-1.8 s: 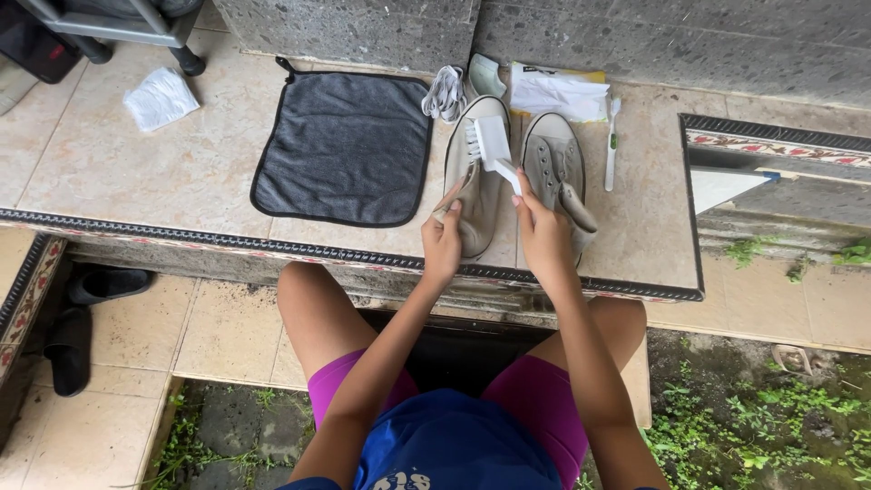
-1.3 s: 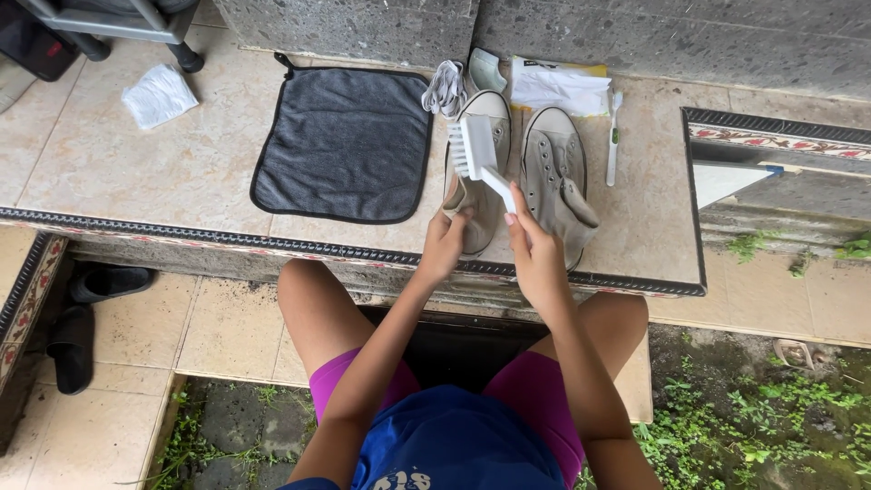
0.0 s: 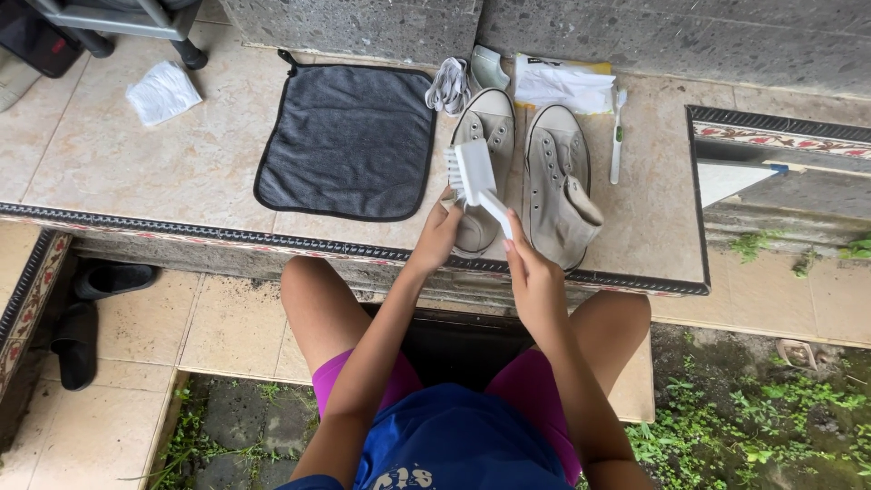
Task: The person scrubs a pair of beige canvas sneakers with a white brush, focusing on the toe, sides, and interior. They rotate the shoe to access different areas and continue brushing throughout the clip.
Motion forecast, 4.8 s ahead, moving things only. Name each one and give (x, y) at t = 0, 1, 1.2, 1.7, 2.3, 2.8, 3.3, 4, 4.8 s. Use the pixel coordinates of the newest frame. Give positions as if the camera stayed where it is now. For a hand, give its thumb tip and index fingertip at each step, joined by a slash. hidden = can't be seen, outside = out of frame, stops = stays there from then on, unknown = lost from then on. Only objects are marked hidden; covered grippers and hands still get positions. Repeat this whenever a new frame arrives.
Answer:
white scrub brush: (483, 188) (509, 240) (513, 221) (508, 216) (509, 193) (513, 233) (512, 198) (510, 232) (514, 209)
left hand: (463, 201)/(470, 173) (423, 189)/(435, 184) (419, 196)/(431, 193) (415, 200)/(424, 194) (421, 199)/(431, 192) (423, 199)/(432, 192) (418, 197)/(431, 191) (409, 201)/(419, 193) (411, 207)/(420, 200)
right hand: (513, 250)/(513, 216) (533, 303)/(537, 271) (540, 276)/(543, 246) (534, 272)/(532, 240) (539, 239)/(532, 210) (551, 282)/(541, 253) (541, 246)/(538, 215) (544, 286)/(543, 257) (531, 271)/(549, 234)

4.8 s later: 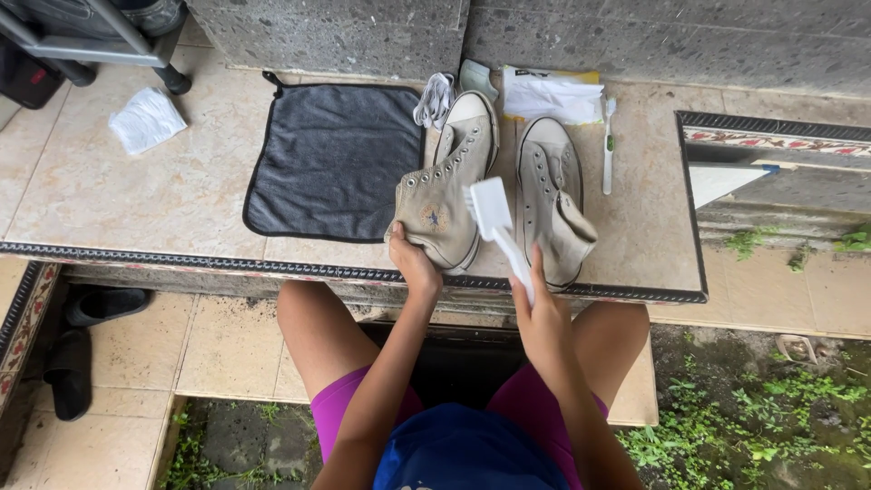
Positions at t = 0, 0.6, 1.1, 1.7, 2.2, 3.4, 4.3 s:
white scrub brush: (498, 226) (508, 200) (509, 227) (500, 156) (496, 126) (503, 113) (487, 125)
beige canvas high-top sneaker: (452, 184) (454, 183) (456, 183) (471, 190) (472, 183) (472, 176) (475, 184)
left hand: (397, 226)/(406, 217) (402, 221)/(415, 213) (409, 214)/(426, 215) (449, 220)/(458, 222) (492, 227)/(493, 210) (484, 237)/(495, 219) (488, 241)/(495, 224)
right hand: (519, 287)/(535, 250) (527, 255)/(536, 225) (538, 283)/(543, 252) (523, 190)/(526, 167) (526, 148)/(522, 127) (533, 124)/(523, 112) (515, 133)/(510, 119)

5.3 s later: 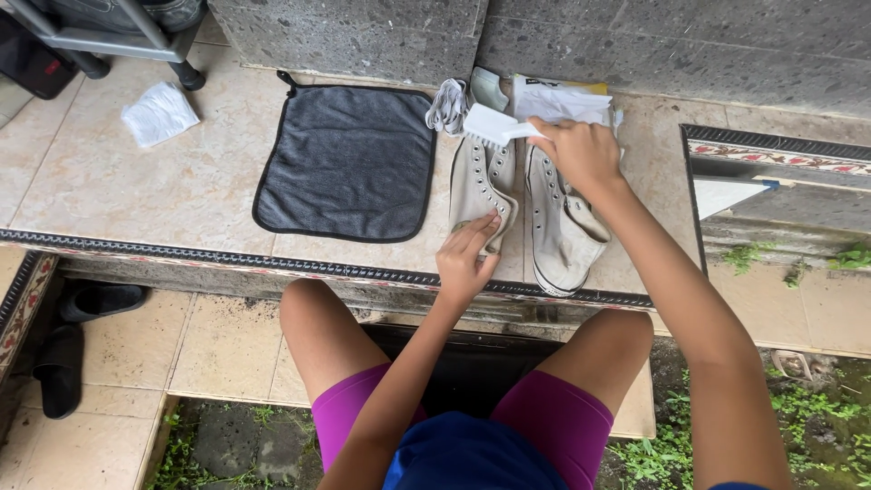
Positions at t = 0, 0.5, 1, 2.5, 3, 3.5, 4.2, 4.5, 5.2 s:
white scrub brush: (506, 128) (492, 173) (500, 126) (486, 135) (471, 196) (476, 189) (467, 213) (489, 149) (471, 207)
left hand: (496, 241)/(501, 226) (496, 240)/(499, 224) (502, 245)/(501, 228) (504, 237)/(511, 229) (519, 260)/(513, 229) (504, 244)/(508, 227) stops
right hand: (533, 143)/(530, 124) (528, 177)/(514, 162) (528, 135)/(520, 123) (514, 144)/(518, 133) (508, 204)/(493, 187) (512, 196)/(498, 179) (510, 217)/(495, 197) (520, 162)/(514, 148) (504, 219)/(501, 209)

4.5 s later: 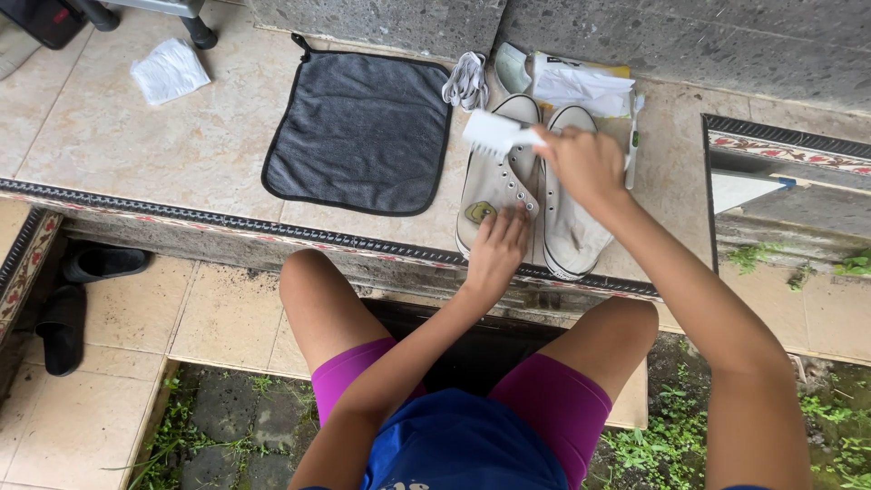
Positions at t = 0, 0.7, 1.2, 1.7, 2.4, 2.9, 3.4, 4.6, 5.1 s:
white scrub brush: (508, 135) (487, 194) (473, 216) (497, 166) (514, 131) (523, 190) (514, 176) (537, 94) (518, 145)
right hand: (539, 149)/(534, 134) (521, 208)/(518, 198) (504, 226)/(499, 216) (531, 176)/(524, 162) (547, 147)/(542, 133) (562, 204)/(555, 192) (553, 190)/(546, 178) (563, 121)/(558, 94) (551, 162)/(543, 145)

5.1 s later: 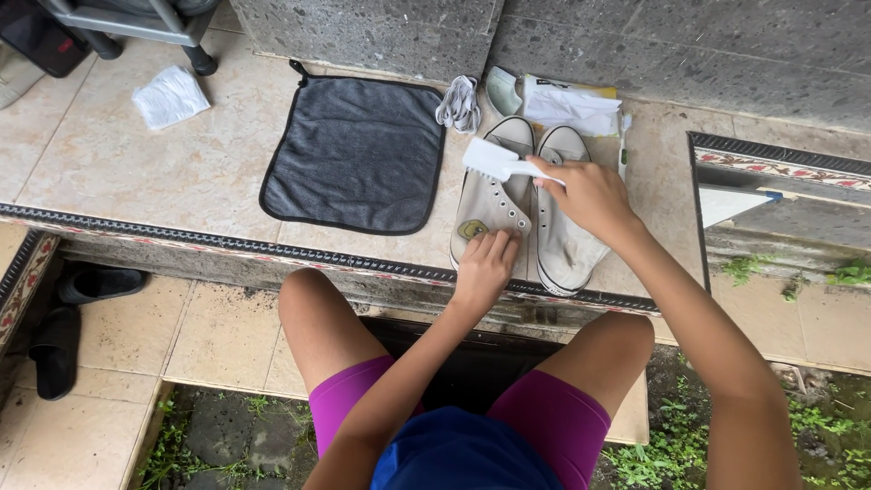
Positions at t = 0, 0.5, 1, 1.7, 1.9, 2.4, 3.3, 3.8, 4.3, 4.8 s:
white scrub brush: (508, 165) (519, 149) (535, 148) (538, 146) (534, 153) (517, 164) (532, 178) (515, 161) (544, 182) (517, 159)
beige canvas high-top sneaker: (493, 200) (495, 202) (493, 206) (495, 210) (496, 206) (489, 204) (495, 186) (506, 174) (484, 146) (498, 157)
left hand: (512, 243)/(515, 237) (532, 262)/(520, 241) (507, 248)/(510, 208) (527, 262)/(495, 196) (509, 266)/(477, 206) (494, 267)/(450, 218) (505, 217)/(446, 171) (516, 208)/(458, 158) (491, 183)/(441, 132) (510, 188)/(459, 147)
right hand: (539, 181)/(531, 164) (557, 164)/(545, 147) (577, 169)/(573, 153) (578, 174)/(582, 161) (575, 178)/(581, 166) (559, 186)/(563, 173) (595, 206)/(589, 184) (577, 195)/(570, 167) (594, 224)/(598, 195) (578, 191)/(573, 159)

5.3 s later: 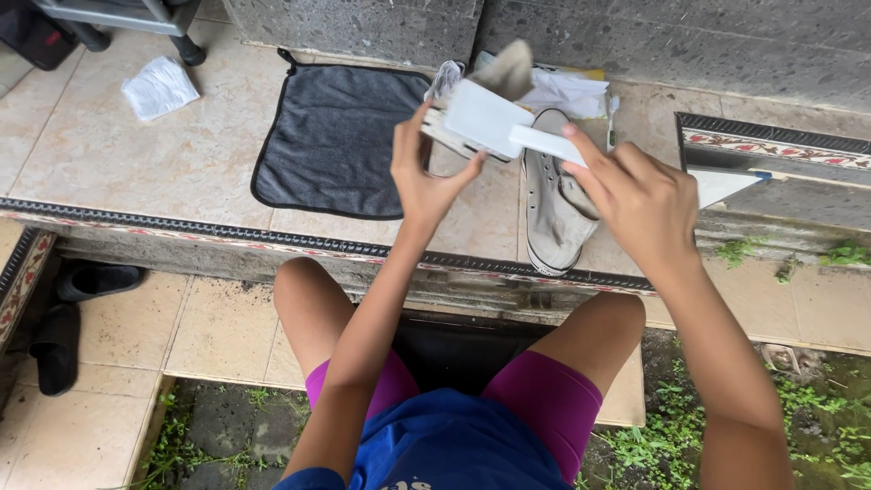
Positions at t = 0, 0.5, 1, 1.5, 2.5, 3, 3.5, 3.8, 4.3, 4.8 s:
white scrub brush: (513, 131) (519, 125) (553, 90) (540, 118) (538, 157) (574, 104) (532, 182) (552, 128) (530, 171) (562, 104)
beige canvas high-top sneaker: (474, 116) (490, 139) (485, 153) (486, 160) (489, 173) (492, 180) (483, 184) (488, 183) (474, 168) (478, 149)
left hand: (482, 154)/(428, 103) (499, 176)/(445, 121) (504, 192)/(453, 144) (503, 201)/(450, 153) (506, 214)/(453, 171) (505, 224)/(455, 186) (498, 222)/(445, 185) (503, 226)/(451, 187) (488, 211)/(433, 170) (489, 189)/(436, 144)
right hand: (574, 161)/(565, 134) (579, 158)/(574, 126) (599, 129)/(610, 95) (595, 157)/(600, 125) (597, 190)/(581, 156) (603, 140)/(599, 115) (586, 210)/(570, 180) (591, 161)/(590, 137) (593, 195)/(579, 176) (590, 148)/(592, 118)

